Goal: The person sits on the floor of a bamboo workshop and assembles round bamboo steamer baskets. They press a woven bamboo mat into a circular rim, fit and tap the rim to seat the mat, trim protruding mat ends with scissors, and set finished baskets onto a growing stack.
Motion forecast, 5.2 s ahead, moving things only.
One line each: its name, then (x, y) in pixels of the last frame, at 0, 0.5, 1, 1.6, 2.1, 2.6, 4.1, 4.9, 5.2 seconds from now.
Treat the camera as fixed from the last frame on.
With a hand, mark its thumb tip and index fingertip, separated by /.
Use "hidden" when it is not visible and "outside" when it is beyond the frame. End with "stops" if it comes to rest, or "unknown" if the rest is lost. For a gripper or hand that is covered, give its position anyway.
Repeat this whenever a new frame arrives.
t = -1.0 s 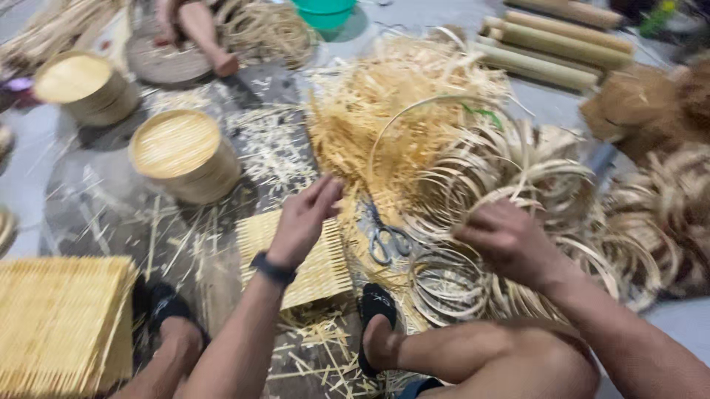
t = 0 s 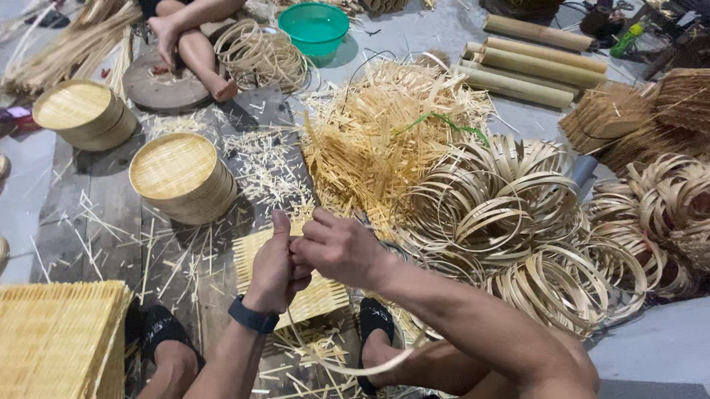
thin bamboo rim hoop: (357, 307) (313, 243) (304, 249) (303, 269) (295, 253) (292, 268) stops
left hand: (277, 213)/(291, 257) (234, 210)/(244, 234) (239, 222)/(250, 241) (244, 234)/(246, 255) (222, 235)/(230, 251) (248, 274)/(246, 272) (252, 285)/(249, 286) (280, 234)/(281, 231) (282, 236)/(281, 233)
right hand: (304, 249)/(303, 245) (362, 177)/(357, 199) (333, 189)/(339, 214) (329, 205)/(330, 228) (343, 204)/(324, 212) (329, 253)/(329, 246) (327, 260)/(331, 257) (278, 322)/(274, 279) (285, 329)/(280, 289)

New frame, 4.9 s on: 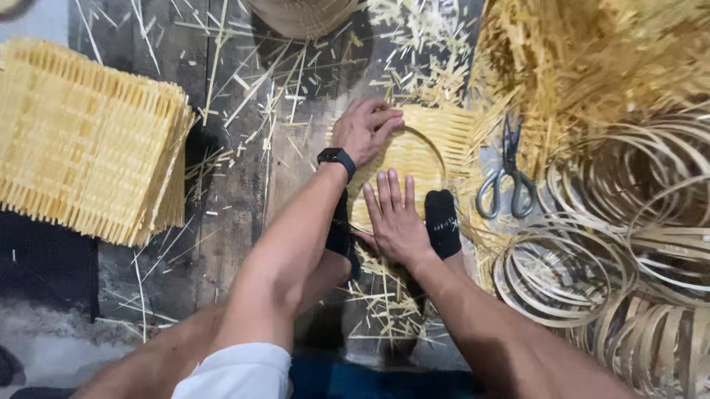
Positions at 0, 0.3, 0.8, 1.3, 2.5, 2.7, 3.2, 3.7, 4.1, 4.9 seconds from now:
thin bamboo rim hoop: (392, 180) (392, 181) (394, 182) (387, 186) (394, 177) (390, 181) (390, 183) (391, 188) (392, 195) (392, 188)
woven bamboo mat: (397, 173) (398, 175) (393, 179) (387, 186) (393, 180) (388, 185) (389, 185) (390, 187) (390, 192) (393, 186)
large metal scissors: (508, 172) (508, 172) (508, 172) (508, 172) (505, 197) (484, 209) (464, 176) (444, 164) (458, 171) (451, 164)
round wooden mold with handle: hidden hidden hidden hidden (397, 175) (392, 178) (392, 180) (392, 188) stops
left hand: (399, 119)/(400, 112) (400, 124)/(399, 115) (399, 122)/(396, 120) (405, 134)/(390, 126) (412, 192)/(421, 156) (406, 198)/(421, 165) (417, 196)/(410, 156) (408, 214)/(421, 174) (428, 197)/(384, 152) (406, 221)/(423, 170)
right hand: (354, 231)/(367, 180) (357, 235)/(369, 191) (398, 158)/(401, 142) (442, 113)/(440, 135) (483, 214)/(484, 214) (473, 222)/(491, 220) (467, 191)/(487, 179) (458, 184)/(480, 167) (466, 193)/(492, 175) (467, 178)/(484, 163)

